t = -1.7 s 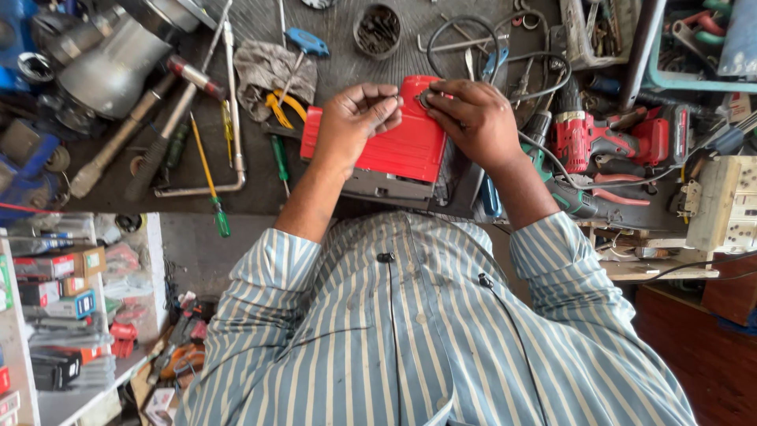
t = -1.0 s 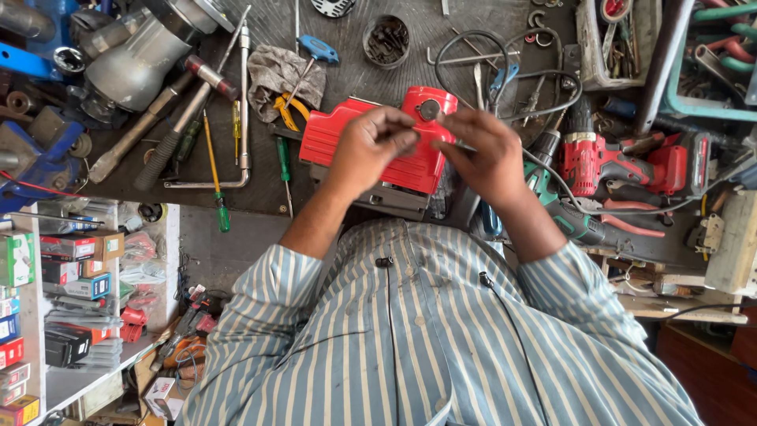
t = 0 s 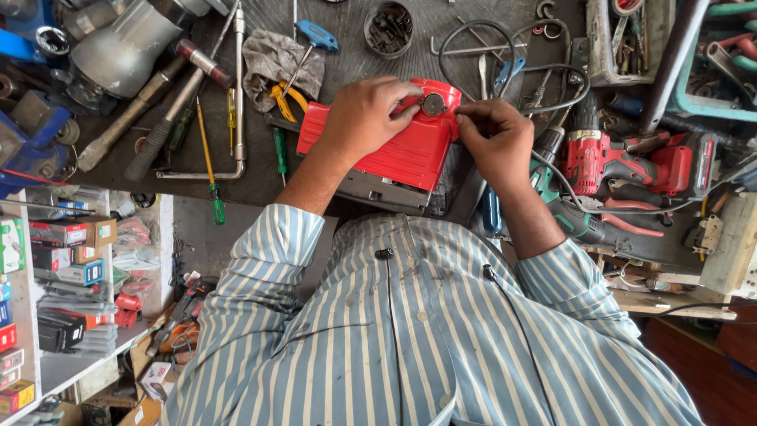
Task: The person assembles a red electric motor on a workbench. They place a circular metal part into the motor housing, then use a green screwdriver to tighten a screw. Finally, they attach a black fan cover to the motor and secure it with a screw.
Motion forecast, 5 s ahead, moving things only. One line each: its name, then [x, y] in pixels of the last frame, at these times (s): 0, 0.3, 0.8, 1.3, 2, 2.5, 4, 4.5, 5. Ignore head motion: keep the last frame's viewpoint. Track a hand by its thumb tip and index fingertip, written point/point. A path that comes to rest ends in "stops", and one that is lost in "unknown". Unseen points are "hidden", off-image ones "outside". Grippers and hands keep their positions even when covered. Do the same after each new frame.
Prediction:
left hand: [417, 109]/[417, 92] [416, 107]/[416, 93] [415, 108]/[415, 92] [417, 107]/[412, 94] [413, 106]/[412, 92] [414, 108]/[411, 93] [415, 107]/[410, 94] [413, 107]/[411, 94] [377, 81]/[392, 64]
right hand: [460, 118]/[463, 111] [462, 114]/[462, 104] [452, 118]/[450, 105] [450, 116]/[449, 105] [458, 114]/[445, 102] [455, 109]/[445, 100] [444, 109]/[455, 104] [435, 101]/[456, 110] [459, 99]/[473, 126]

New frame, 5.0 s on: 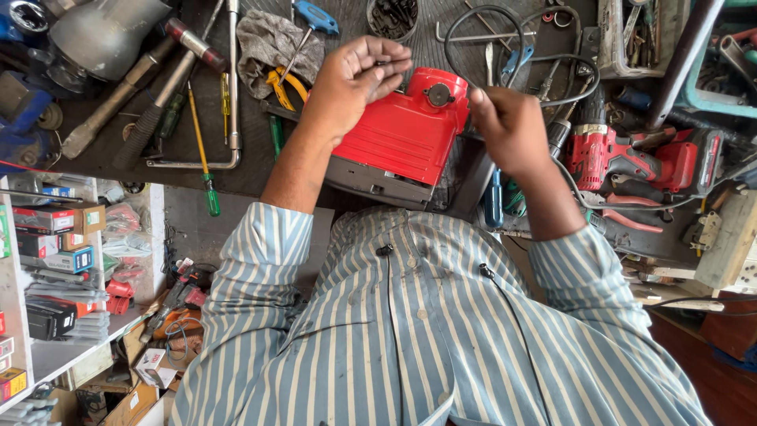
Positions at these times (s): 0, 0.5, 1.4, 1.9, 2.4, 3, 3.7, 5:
small dark screw: [382, 63] [403, 92] hidden hidden hidden hidden hidden hidden
left hand: [381, 71]/[398, 53] [423, 97]/[415, 87] [426, 104]/[422, 94] [429, 92]/[419, 76] [428, 94]/[419, 71] [413, 156]/[401, 146] outside outside
right hand: [468, 92]/[481, 120] outside outside/[588, 400] [460, 135]/[470, 116] [453, 110]/[460, 92] [453, 113]/[464, 94] [455, 108]/[462, 92] [442, 114]/[449, 93]

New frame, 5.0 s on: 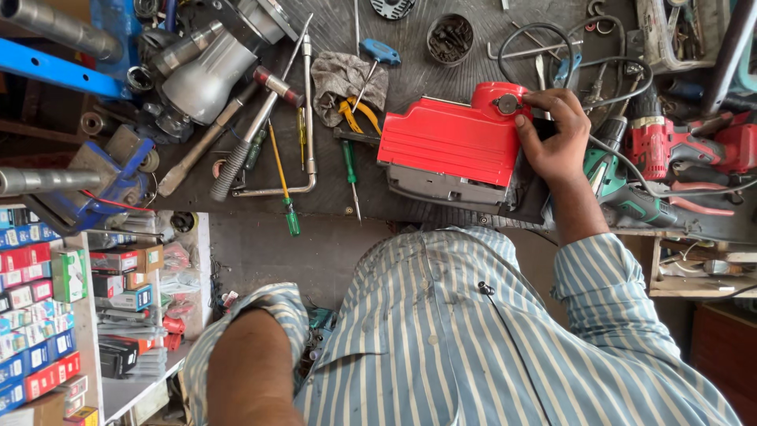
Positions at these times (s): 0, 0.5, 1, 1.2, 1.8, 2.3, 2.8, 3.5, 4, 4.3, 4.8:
green-handled screwdriver with steel shaft: [351, 174] [351, 174] [336, 179] [377, 122] [517, 77] [513, 80] [526, 100] [518, 59] [395, 115] [398, 133] [406, 96]
left hand: outside [342, 181]/[328, 169] [344, 184]/[336, 177] [394, 134]/[377, 103] [530, 86]/[530, 34] [523, 89]/[527, 41] [529, 107]/[558, 78] [539, 58]/outside [418, 108]/[401, 100] [415, 124]/[403, 115] [416, 103]/[404, 99]
right hand: [521, 118]/[528, 99] [520, 119]/[526, 101] [522, 118]/[531, 98] [528, 113]/[535, 98] [536, 112]/[540, 103] [537, 111]/[540, 103] [537, 112]/[539, 104] [532, 119]/[539, 103] [524, 124]/[542, 80] [509, 132]/[527, 69] [505, 139]/[520, 77]

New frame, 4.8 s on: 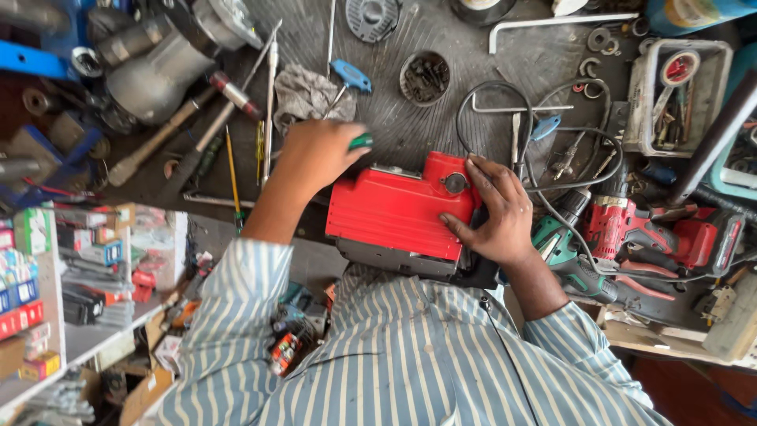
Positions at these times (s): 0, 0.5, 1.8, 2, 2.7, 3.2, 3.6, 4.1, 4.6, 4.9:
red electric motor housing: [402, 217] [404, 221] [415, 240] stops
circular metal cap: [455, 183] [455, 183] [460, 195] [461, 195] [460, 194] [457, 192] [459, 195] stops
green-handled screwdriver with steel shaft: [360, 142] [395, 150] [431, 210] [433, 212] [435, 198] [430, 198] [428, 197] [428, 201] [439, 229] [387, 237]
small dark screw: hidden hidden hidden hidden hidden hidden hidden hidden [456, 208] [453, 226]
left hand: [367, 153]/[355, 147] [385, 137]/[395, 141] [437, 210]/[445, 197] [440, 210]/[445, 198] [452, 204]/[441, 193] [440, 202]/[446, 191] [437, 201]/[446, 187] [436, 204]/[441, 188] [450, 230]/[451, 211] [418, 241]/[391, 180]
right hand: [445, 215]/[468, 160] [448, 223]/[473, 179] [462, 212]/[472, 194] [461, 212]/[473, 193] [472, 206]/[477, 197] [469, 200]/[479, 198] [463, 208]/[483, 198] [450, 211]/[456, 189] [459, 214]/[463, 208] [449, 233]/[454, 227]

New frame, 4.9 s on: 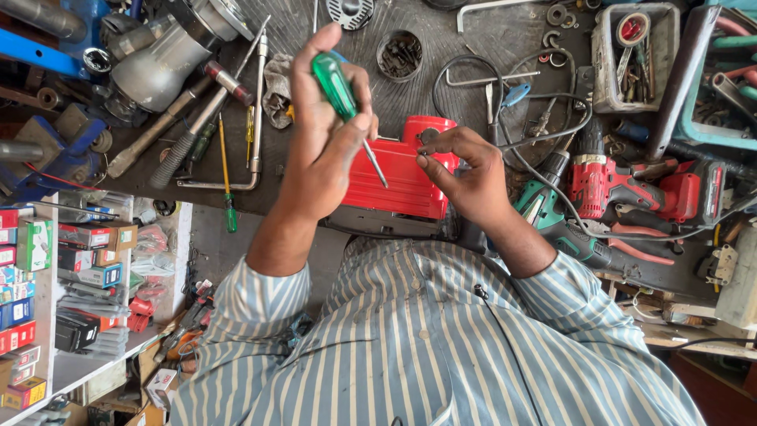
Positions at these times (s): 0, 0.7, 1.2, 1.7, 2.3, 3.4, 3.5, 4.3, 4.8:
green-handled screwdriver with steel shaft: [345, 109] [376, 143] [383, 144] [374, 98] [369, 92] [346, 136] [349, 136] [379, 122] [423, 71]
small dark screw: [425, 151] [417, 175] [416, 174] [416, 147] hidden [434, 170] [433, 168] [426, 158] hidden
left hand: [375, 111]/[344, 46] [393, 150]/[359, 104] [402, 152]/[367, 104] [395, 102]/[353, 53] [388, 96]/[352, 51] [350, 132]/[301, 101] [350, 132]/[299, 99] [392, 125]/[362, 88] [441, 85]/[436, 39]
right hand: [421, 160]/[425, 151] [417, 185]/[423, 174] [415, 183]/[421, 172] [421, 157]/[432, 128] [423, 159]/[425, 149] [439, 178]/[445, 173] [439, 177]/[445, 172] [430, 163]/[435, 144] [426, 131]/[426, 116]

